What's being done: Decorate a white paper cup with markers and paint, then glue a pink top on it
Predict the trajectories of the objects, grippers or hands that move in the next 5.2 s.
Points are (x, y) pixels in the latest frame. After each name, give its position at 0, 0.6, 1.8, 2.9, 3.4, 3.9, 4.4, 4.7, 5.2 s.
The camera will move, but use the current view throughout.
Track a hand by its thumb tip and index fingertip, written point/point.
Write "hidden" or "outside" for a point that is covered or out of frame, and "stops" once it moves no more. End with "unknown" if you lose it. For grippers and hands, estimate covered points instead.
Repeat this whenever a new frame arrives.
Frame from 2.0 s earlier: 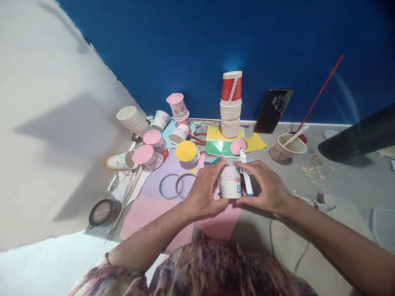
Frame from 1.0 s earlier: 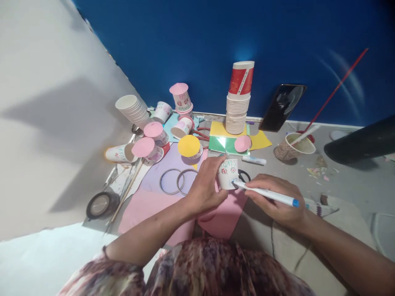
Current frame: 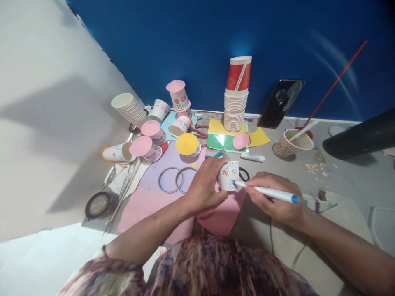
white marker with blue end: (267, 192) (266, 193) (276, 185) (274, 187) (273, 188) (267, 198) (272, 194) (273, 194) (266, 198)
right hand: (247, 187)/(244, 190) (246, 188)/(244, 192) (255, 181)/(253, 187) (254, 181)/(253, 188) (254, 184)/(253, 191) (247, 192)/(245, 197) (252, 188)/(251, 197) (252, 187)/(250, 194) (246, 191)/(245, 197)

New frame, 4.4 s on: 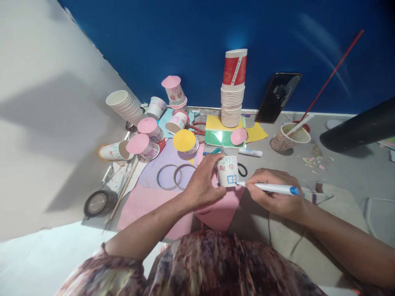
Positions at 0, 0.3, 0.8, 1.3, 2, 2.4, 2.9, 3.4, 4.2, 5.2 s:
small white paper cup with drawn blue window and flowers: (228, 171) (228, 171) (229, 173) (229, 173) (230, 175) (229, 173) (225, 163) (223, 185) (233, 166) (220, 152)
white marker with blue end: (268, 187) (269, 187) (263, 191) (272, 185) (270, 187) (273, 185) (270, 163) (250, 171) (253, 161) (245, 171)
left hand: (222, 185)/(227, 158) (224, 185)/(228, 159) (223, 187)/(229, 160) (223, 187)/(228, 160) (223, 188)/(229, 161) (223, 187)/(228, 159) (220, 175)/(219, 149) (215, 160)/(233, 177) (225, 187)/(225, 148) (214, 169)/(209, 139)
right hand: (249, 182)/(248, 190) (249, 181)/(247, 188) (243, 185)/(243, 191) (252, 179)/(251, 188) (249, 181)/(248, 188) (252, 178)/(251, 185) (255, 162)/(249, 156) (235, 194)/(233, 158) (238, 186)/(238, 150) (248, 171)/(232, 162)

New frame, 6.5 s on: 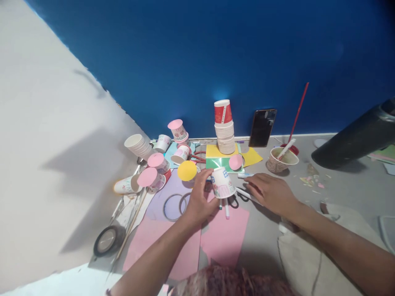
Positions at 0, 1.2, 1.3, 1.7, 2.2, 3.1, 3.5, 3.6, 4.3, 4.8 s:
small white paper cup with drawn blue window and flowers: (223, 183) (237, 197) (239, 199) (221, 181) (232, 192) (232, 196) (232, 194) (231, 194) (230, 190) (230, 190)
small white and blue glue tube: (246, 175) (246, 175) (246, 175) (246, 175) (246, 175) (265, 183) (246, 195) (245, 199) (235, 196) (240, 197)
left hand: (217, 196)/(214, 173) (223, 204)/(232, 186) (224, 204)/(233, 188) (218, 193)/(208, 171) (221, 198)/(229, 183) (231, 203)/(221, 173) (256, 203)/(251, 191) (248, 200)/(245, 190) (234, 197)/(233, 189) (241, 196)/(236, 190)
right hand: (248, 185)/(243, 182) (267, 168)/(266, 173) (282, 156)/(280, 162) (265, 184)/(267, 186) (255, 180)/(253, 181) (273, 178)/(264, 180) (258, 199)/(252, 196) (252, 207)/(254, 197) (244, 206)/(247, 205) (243, 208)/(243, 196)

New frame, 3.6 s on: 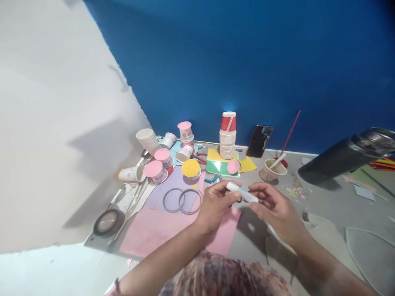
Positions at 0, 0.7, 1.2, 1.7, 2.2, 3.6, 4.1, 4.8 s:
small white and blue glue tube: (243, 193) (234, 193) (237, 194) (261, 182) (257, 184) (242, 177) (251, 187) (255, 189)
left hand: (246, 193)/(243, 187) (234, 190)/(232, 185) (240, 190)/(235, 187) (233, 193)/(221, 174) (226, 202)/(228, 179) (230, 203)/(234, 188) (230, 199)/(227, 184) (236, 208)/(234, 191)
right hand: (248, 200)/(249, 194) (240, 201)/(242, 202) (239, 202)/(239, 194) (261, 186)/(262, 181) (261, 179)/(259, 179) (242, 173)/(241, 171) (250, 186)/(248, 184) (254, 190)/(249, 186)

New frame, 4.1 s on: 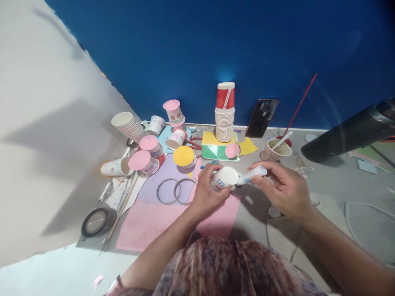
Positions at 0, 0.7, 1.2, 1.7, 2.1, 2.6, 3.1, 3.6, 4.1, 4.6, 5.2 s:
small white paper cup with drawn blue window and flowers: (225, 178) (229, 187) (233, 192) (234, 200) (235, 201) (231, 193) (235, 197) (232, 197) (230, 195) (234, 198) (212, 173)
small white and blue glue tube: (252, 175) (257, 177) (257, 178) (248, 185) (250, 177) (255, 186) (259, 174) (251, 195) (255, 196) (252, 172) (249, 168)
left hand: (228, 188)/(225, 172) (235, 198)/(232, 180) (237, 204)/(238, 183) (240, 209)/(242, 188) (241, 213)/(244, 190) (239, 205)/(240, 183) (237, 208)/(242, 186) (242, 210)/(243, 190) (240, 209)/(242, 190) (239, 208)/(236, 184) (220, 179)/(211, 163)
right hand: (252, 175)/(250, 172) (257, 179)/(251, 175) (257, 181)/(251, 177) (252, 187)/(242, 182) (252, 177)/(246, 174) (255, 183)/(253, 180) (257, 171)/(256, 170) (252, 196)/(245, 190) (256, 199)/(248, 193) (257, 175)/(253, 170) (252, 172)/(251, 169)

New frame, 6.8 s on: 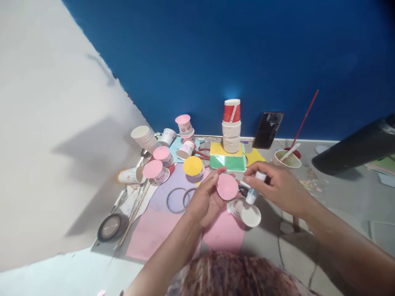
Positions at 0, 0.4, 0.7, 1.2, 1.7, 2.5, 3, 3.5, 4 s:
small white and blue glue tube: (256, 187) (234, 186) (229, 185) (237, 182) (230, 184) (236, 179) (234, 181) (230, 180) (253, 173)
left hand: (220, 171)/(226, 168) (219, 173)/(226, 174) (222, 176)/(222, 191) (221, 173)/(226, 184) (223, 176)/(222, 169) (222, 181)/(217, 165) (224, 178)/(216, 166) (225, 176)/(217, 164) (220, 177)/(214, 165)
right hand: (245, 176)/(248, 180) (231, 188)/(228, 183) (230, 189)/(223, 185) (234, 185)/(231, 181) (232, 189)/(227, 191) (237, 184)/(231, 183) (236, 186)/(230, 186) (235, 189)/(225, 189) (248, 172)/(249, 172)

